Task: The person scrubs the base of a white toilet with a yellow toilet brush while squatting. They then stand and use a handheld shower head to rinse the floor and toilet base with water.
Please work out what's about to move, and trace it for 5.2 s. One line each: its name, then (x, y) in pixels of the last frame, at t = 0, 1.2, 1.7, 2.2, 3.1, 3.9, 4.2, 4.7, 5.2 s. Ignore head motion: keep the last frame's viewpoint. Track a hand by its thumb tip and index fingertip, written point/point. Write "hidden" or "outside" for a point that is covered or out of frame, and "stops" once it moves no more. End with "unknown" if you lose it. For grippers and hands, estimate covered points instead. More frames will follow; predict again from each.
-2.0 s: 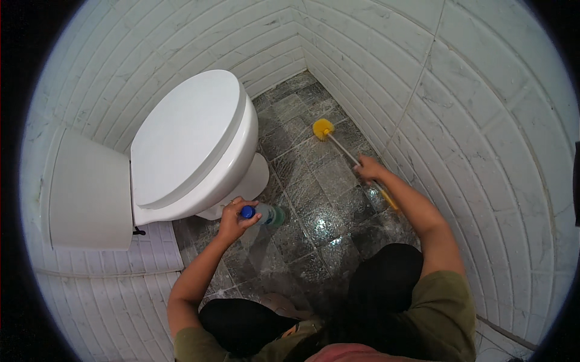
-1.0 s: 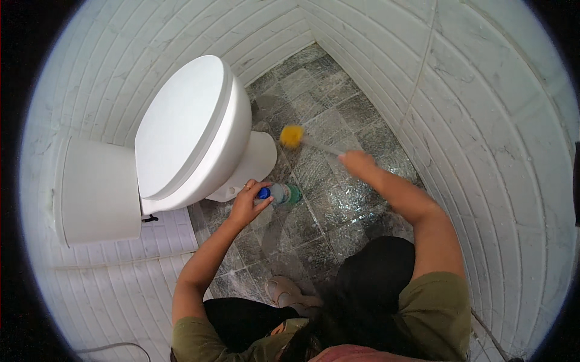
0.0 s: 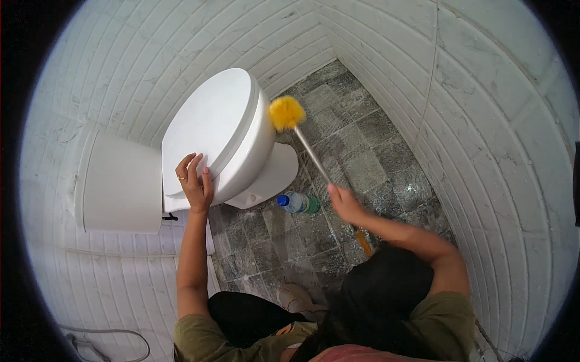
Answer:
yellow toilet brush with long metal handle: (317, 163) (288, 190) (310, 162) (314, 170) (308, 149) (310, 169) (311, 177) (311, 163) (311, 160)
right hand: (329, 186)/(333, 201) (318, 208)/(328, 212) (325, 191)/(331, 202) (323, 195)/(326, 212) (314, 168)/(317, 187) (314, 183)/(317, 202) (315, 185)/(320, 200) (318, 177)/(322, 195) (319, 180)/(322, 197)

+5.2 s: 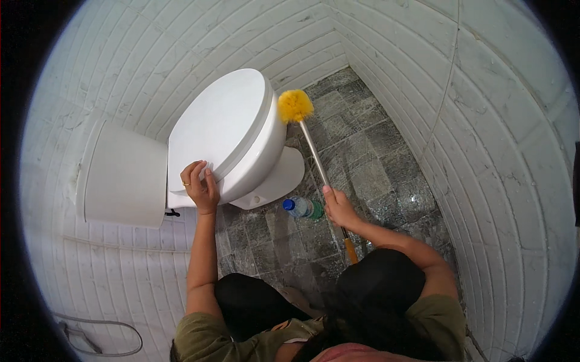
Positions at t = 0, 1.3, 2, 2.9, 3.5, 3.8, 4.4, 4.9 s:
yellow toilet brush with long metal handle: (319, 166) (319, 162) (304, 192) (322, 167) (319, 180) (317, 186) (318, 200) (318, 201)
right hand: (326, 186)/(327, 203) (325, 192)/(331, 204) (324, 214)/(335, 220) (332, 190)/(339, 203) (323, 197)/(326, 213) (320, 197)/(325, 211) (322, 214)/(326, 230) (324, 222)/(327, 237)

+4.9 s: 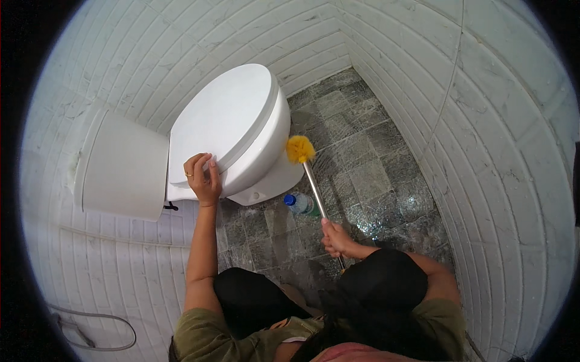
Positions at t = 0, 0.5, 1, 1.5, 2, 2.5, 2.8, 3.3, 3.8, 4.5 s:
yellow toilet brush with long metal handle: (318, 198) (319, 181) (319, 179) (315, 182) (319, 181) (318, 193) (319, 185) (322, 189) (335, 193) (383, 183)
right hand: (323, 219)/(326, 234) (326, 208)/(328, 223) (325, 210)/(329, 224) (321, 212)/(326, 224) (321, 207)/(324, 222) (321, 201)/(326, 218) (320, 190)/(324, 205) (326, 197)/(331, 213) (336, 199)/(344, 210) (388, 197)/(394, 203)

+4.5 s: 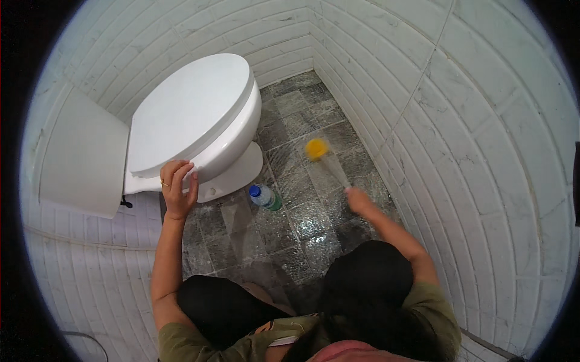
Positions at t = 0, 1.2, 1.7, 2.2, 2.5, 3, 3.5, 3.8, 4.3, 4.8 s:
yellow toilet brush with long metal handle: (340, 178) (362, 190) (338, 161) (325, 153) (264, 127) (282, 127) (309, 134) (310, 137) (347, 121) (274, 77)
left hand: (192, 172)/(191, 164) (257, 204)/(262, 186) (225, 85)/(224, 67) (223, 92)/(218, 79) (222, 92)/(220, 80) (226, 92)/(222, 79) (241, 94)/(235, 81) (234, 110)/(228, 95) (159, 111)/(154, 111) (164, 117)/(158, 124)
right hand: (345, 191)/(350, 197) (359, 211)/(367, 217) (346, 180)/(350, 175) (345, 176)/(347, 178) (275, 137)/(277, 141) (294, 139)/(299, 146) (321, 147)/(329, 152) (322, 148)/(326, 146) (363, 119)/(368, 126) (289, 70)/(293, 72)

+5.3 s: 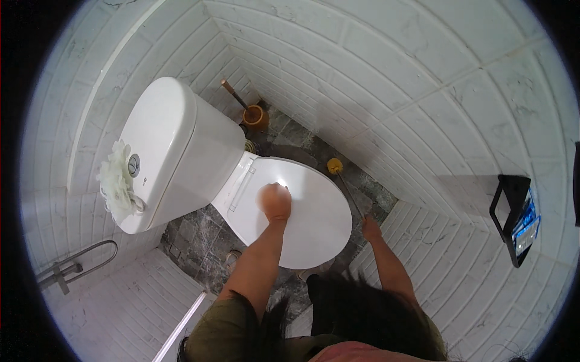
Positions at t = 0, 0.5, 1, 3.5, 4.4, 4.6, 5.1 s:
yellow toilet brush with long metal handle: (353, 200) (356, 226) (363, 241) hidden hidden hidden hidden
left hand: (285, 189)/(279, 187) (288, 187)/(282, 187) (285, 205)/(277, 201) unknown
right hand: (363, 222)/(366, 217) (356, 240)/(359, 242) (366, 247)/(366, 245) unknown

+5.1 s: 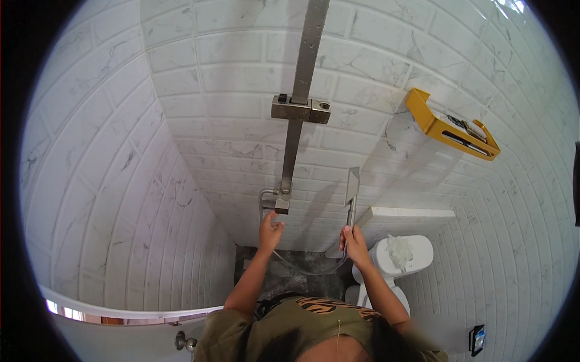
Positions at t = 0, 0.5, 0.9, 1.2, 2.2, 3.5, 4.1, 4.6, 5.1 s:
handheld metal shower head with hose: (352, 205) (375, 250) (388, 270) (390, 270) (378, 269) (496, 330) (473, 348) (471, 329) (469, 325)
left hand: (282, 222)/(273, 211) (275, 213)/(275, 211) (274, 204)/(286, 202) (277, 203)/(281, 203) (279, 199)/(279, 203) (343, 297)/(338, 292) (355, 289)/(351, 284) (347, 290)/(342, 286) (343, 293)/(337, 289)
right hand: (345, 226)/(344, 235) (362, 266)/(359, 273) (373, 281)/(368, 288) (375, 281)/(370, 287) (362, 281)/(357, 286) (480, 323)/(476, 320) (454, 345)/(449, 343) (448, 329)/(442, 328) (444, 324)/(440, 322)

